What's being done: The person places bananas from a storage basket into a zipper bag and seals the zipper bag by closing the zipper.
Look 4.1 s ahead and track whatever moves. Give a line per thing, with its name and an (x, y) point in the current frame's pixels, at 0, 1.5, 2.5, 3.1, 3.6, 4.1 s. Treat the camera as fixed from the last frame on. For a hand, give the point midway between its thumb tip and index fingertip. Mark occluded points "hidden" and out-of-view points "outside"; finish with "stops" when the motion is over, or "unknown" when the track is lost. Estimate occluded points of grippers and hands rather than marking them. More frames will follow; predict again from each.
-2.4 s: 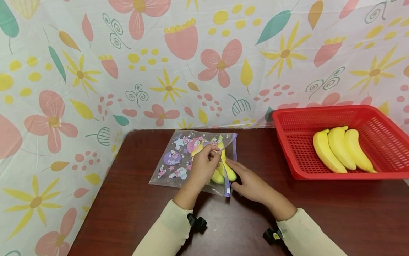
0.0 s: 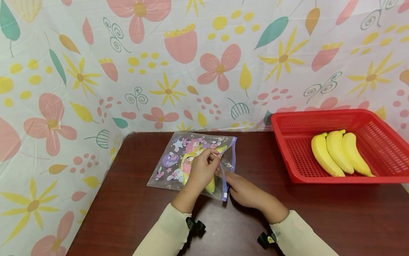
right hand: (228, 177) (241, 169) (278, 149) (302, 142) (315, 142) (324, 146)

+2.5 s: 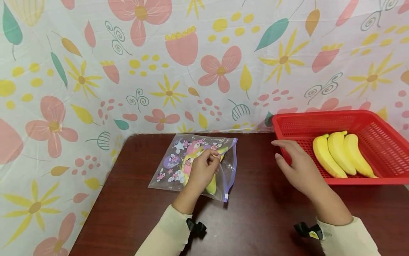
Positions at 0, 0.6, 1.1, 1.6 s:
right hand: (280, 150) (303, 143) (317, 143) (325, 147)

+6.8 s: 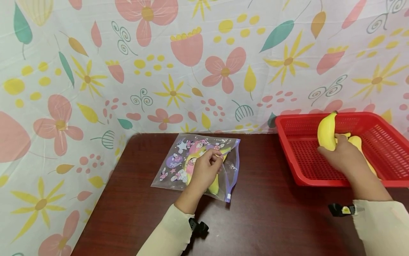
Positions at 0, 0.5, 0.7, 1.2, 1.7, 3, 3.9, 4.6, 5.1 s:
yellow banana: (327, 133) (326, 132) (321, 132) (312, 132) (300, 134) (272, 142) (253, 155) (247, 163) (242, 167)
right hand: (336, 142) (334, 140) (330, 140) (318, 141) (307, 143) (279, 151) (263, 162) (257, 170) (254, 175)

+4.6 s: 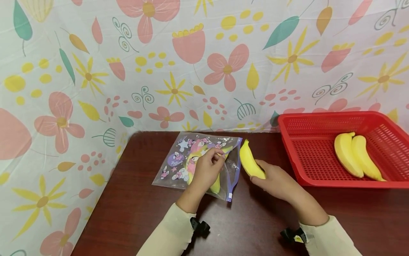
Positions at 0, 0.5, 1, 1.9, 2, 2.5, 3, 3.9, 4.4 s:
yellow banana: (249, 162) (244, 166) (241, 168) (236, 169) (236, 169) (234, 169) (233, 168) (231, 168) (228, 167)
right hand: (259, 169) (256, 174) (254, 176) (248, 175) (248, 175) (246, 173) (244, 173) (240, 173) (239, 173)

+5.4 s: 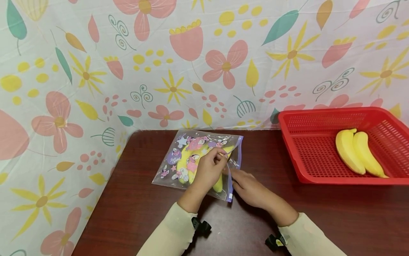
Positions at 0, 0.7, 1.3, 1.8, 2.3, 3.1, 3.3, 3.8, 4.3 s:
right hand: (234, 175) (234, 173) (234, 173) (236, 173) (242, 168) (262, 157) (269, 154) (289, 148) (313, 145)

